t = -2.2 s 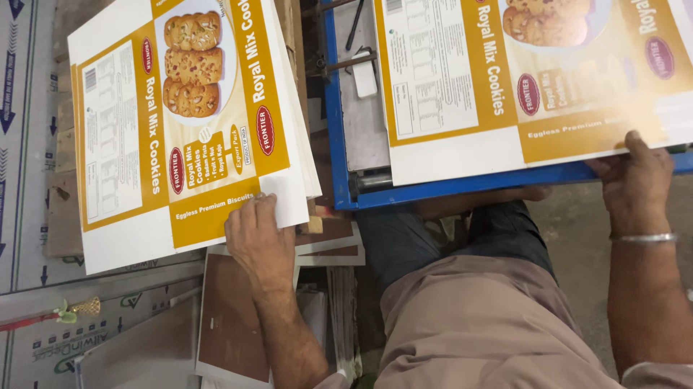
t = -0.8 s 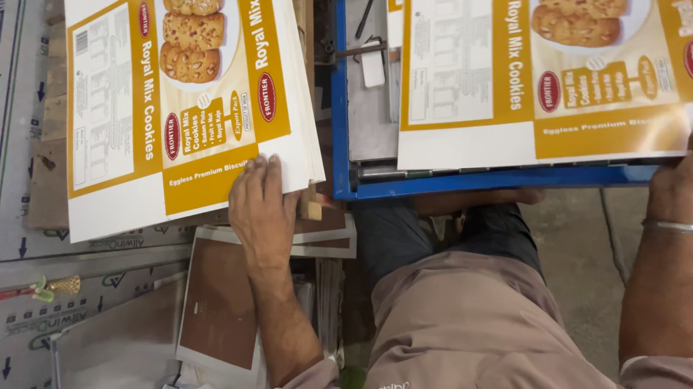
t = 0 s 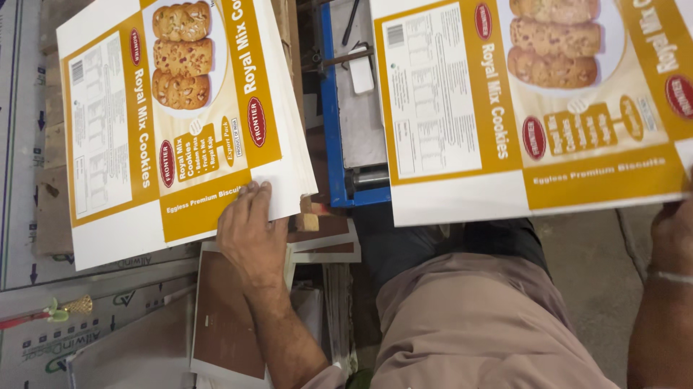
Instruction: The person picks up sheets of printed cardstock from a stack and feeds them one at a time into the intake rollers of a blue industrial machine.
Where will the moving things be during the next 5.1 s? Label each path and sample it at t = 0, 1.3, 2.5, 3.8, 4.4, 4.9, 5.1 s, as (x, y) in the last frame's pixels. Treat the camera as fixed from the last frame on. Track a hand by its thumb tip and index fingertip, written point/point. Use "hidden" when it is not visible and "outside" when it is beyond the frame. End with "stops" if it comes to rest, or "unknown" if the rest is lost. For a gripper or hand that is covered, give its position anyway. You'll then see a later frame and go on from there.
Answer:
printed cookie box sheet: (531, 86) (562, 30) hidden hidden hidden hidden hidden
printed cookie box sheet: (173, 113) (310, 104) (528, 93) (550, 28) (550, 28) hidden hidden
printed cookie box sheet: hidden (101, 134) (101, 134) (294, 104) (520, 52) (518, 99) (519, 87)
left hand: (282, 205)/(265, 185) (444, 229)/(423, 180) (272, 206)/(266, 182) (435, 222)/(412, 173) (282, 190)/(268, 165) (286, 181)/(269, 165) (286, 184)/(270, 168)
right hand: outside/(681, 151) (468, 168)/(462, 138) (668, 181)/(666, 164) (465, 165)/(457, 134) (664, 111)/(655, 93) (668, 197)/(661, 181) (668, 172)/(660, 157)

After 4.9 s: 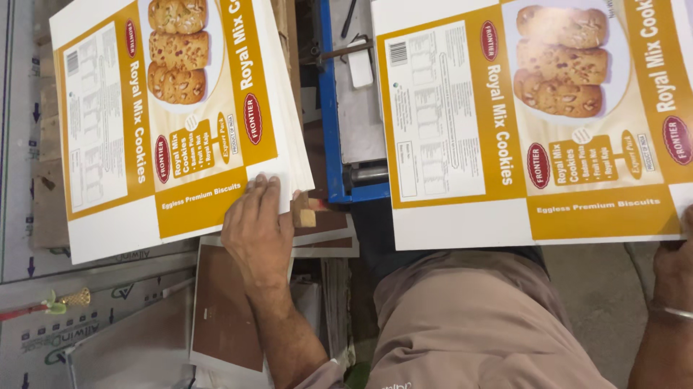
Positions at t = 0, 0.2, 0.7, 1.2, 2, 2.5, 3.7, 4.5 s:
printed cookie box sheet: (531, 108) (532, 95) (529, 49) (522, 44) hidden hidden hidden hidden
printed cookie box sheet: (168, 110) (168, 110) (168, 110) (159, 123) (461, 80) (549, 94) (523, 49) hidden
printed cookie box sheet: hidden hidden hidden (161, 118) (161, 118) (161, 118) (166, 137) (506, 71)
left hand: (291, 195)/(274, 179) (292, 197)/(276, 181) (293, 216)/(278, 184) (210, 219)/(201, 191) (318, 220)/(276, 185) (274, 206)/(269, 184) (249, 210)/(237, 188) (290, 207)/(259, 178)
right hand: (681, 212)/(674, 195) (682, 186)/(674, 170) (617, 146)/(605, 138) (559, 170)/(543, 160) (623, 128)/(642, 97) (687, 194)/(675, 174) (534, 172)/(517, 159) (656, 132)/(660, 113)

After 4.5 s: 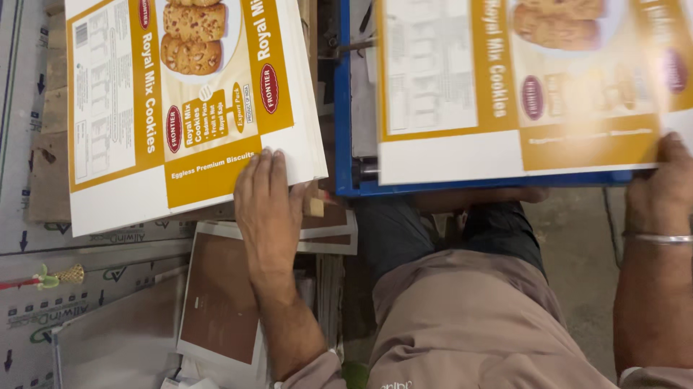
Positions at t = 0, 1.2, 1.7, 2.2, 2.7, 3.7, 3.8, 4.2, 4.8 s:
printed cookie box sheet: (525, 59) (536, 54) (571, 27) (571, 27) hidden hidden hidden hidden hidden
printed cookie box sheet: (182, 89) (182, 89) (175, 89) (315, 81) (522, 55) (536, 54) (532, 46) (564, 25) (564, 25)
printed cookie box sheet: hidden hidden (179, 76) (179, 76) (179, 76) (179, 76) (179, 76) (180, 83) (331, 79)
left hand: (304, 184)/(276, 153) (295, 179)/(278, 160) (230, 180)/(224, 150) (470, 220)/(453, 168) (303, 177)/(274, 142) (292, 175)/(278, 152) (294, 177)/(277, 150) (244, 176)/(240, 146) (456, 224)/(437, 172)
right hand: (667, 131)/(672, 112) (685, 126)/(668, 114) (580, 158)/(565, 150) (478, 173)/(467, 139) (678, 121)/(669, 96) (686, 129)/(671, 118) (674, 126)/(659, 117) (574, 161)/(560, 153) (491, 158)/(484, 130)

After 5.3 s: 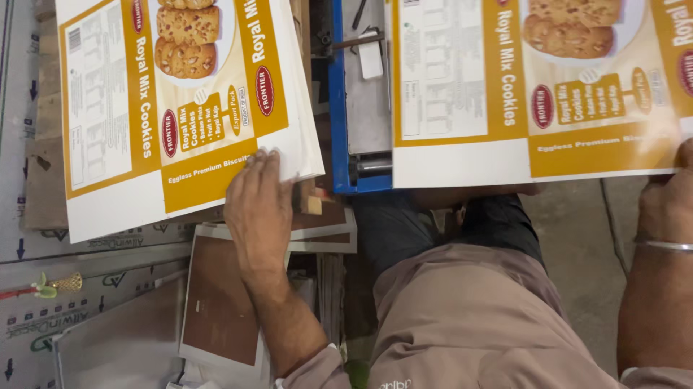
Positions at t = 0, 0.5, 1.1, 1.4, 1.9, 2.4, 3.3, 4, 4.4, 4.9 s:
printed cookie box sheet: (536, 65) (542, 109) (535, 59) (533, 47) (533, 47) (533, 47) hidden hidden hidden hidden
printed cookie box sheet: (175, 91) (175, 91) (175, 91) (175, 91) (243, 105) (452, 76) (540, 93) (536, 43) stops
printed cookie box sheet: hidden hidden hidden hidden (176, 86) (176, 86) (176, 86) (181, 92) (232, 108) (414, 80)
left hand: (288, 178)/(272, 151) (287, 185)/(274, 162) (286, 189)/(275, 165) (286, 201)/(272, 173) (369, 196)/(363, 168) (358, 209)/(320, 167) (296, 174)/(278, 152) (291, 189)/(275, 160) (347, 196)/(337, 165) (376, 212)/(341, 169)
right hand: (681, 141)/(675, 124) (691, 215)/(680, 199) (654, 135)/(645, 121) (564, 164)/(551, 157) (473, 201)/(453, 170) (624, 132)/(637, 97) outside/(684, 174) (589, 156)/(575, 148) (517, 178)/(494, 160) (585, 144)/(601, 110)

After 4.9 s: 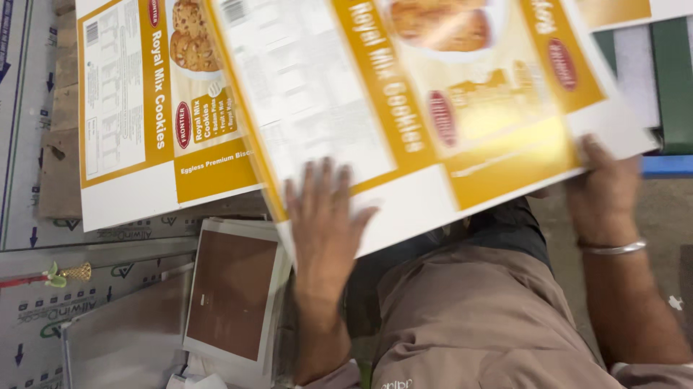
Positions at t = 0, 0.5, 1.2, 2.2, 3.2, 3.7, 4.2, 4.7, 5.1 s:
printed cookie box sheet: (417, 76) (555, 68) (539, 66) (556, 33) hidden hidden hidden hidden hidden
printed cookie box sheet: (157, 92) (157, 92) (157, 92) (280, 96) (558, 87) (542, 70) (553, 39) stops
printed cookie box sheet: hidden hidden hidden (187, 83) (187, 83) (187, 83) (190, 86) (290, 88) (433, 77)
left hand: (379, 206)/(344, 164) (294, 173)/(278, 146) (292, 174)/(277, 156) (421, 195)/(417, 166) (290, 174)/(277, 153) (290, 178)/(279, 158) (287, 187)/(275, 158) (428, 192)/(422, 163) (362, 207)/(329, 166)
right hand: (588, 141)/(604, 107) (690, 169)/(681, 155) outside/(678, 131) (488, 201)/(464, 167) outside/(691, 167) (690, 156)/(681, 139) (575, 162)/(562, 155) (481, 197)/(461, 160) (612, 138)/(628, 103)

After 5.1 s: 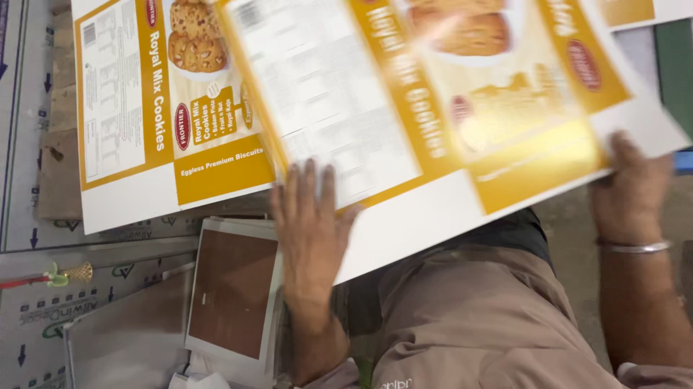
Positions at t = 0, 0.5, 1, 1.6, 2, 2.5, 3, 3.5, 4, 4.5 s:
printed cookie box sheet: (433, 81) (555, 74) (547, 90) (572, 33) (572, 33) (572, 33) (572, 33) hidden hidden hidden
printed cookie box sheet: (168, 92) (168, 92) (168, 92) (168, 92) (182, 93) (349, 84) (561, 63) (542, 103) (539, 50) (543, 37)
left hand: (362, 208)/(330, 167) (294, 171)/(286, 152) (305, 188)/(288, 163) (308, 193)/(289, 168) (222, 166)/(214, 146) (452, 229)/(435, 180) (295, 171)/(287, 147) (297, 172)/(279, 148) (300, 166)/(284, 150) (279, 185)/(273, 145)
right hand: (615, 137)/(630, 101) outside/(692, 152) outside (584, 157)/(569, 151) (545, 168)/(529, 159) (519, 149)/(512, 128) outside outside/(692, 192) (659, 133)/(646, 125) (528, 171)/(511, 159)

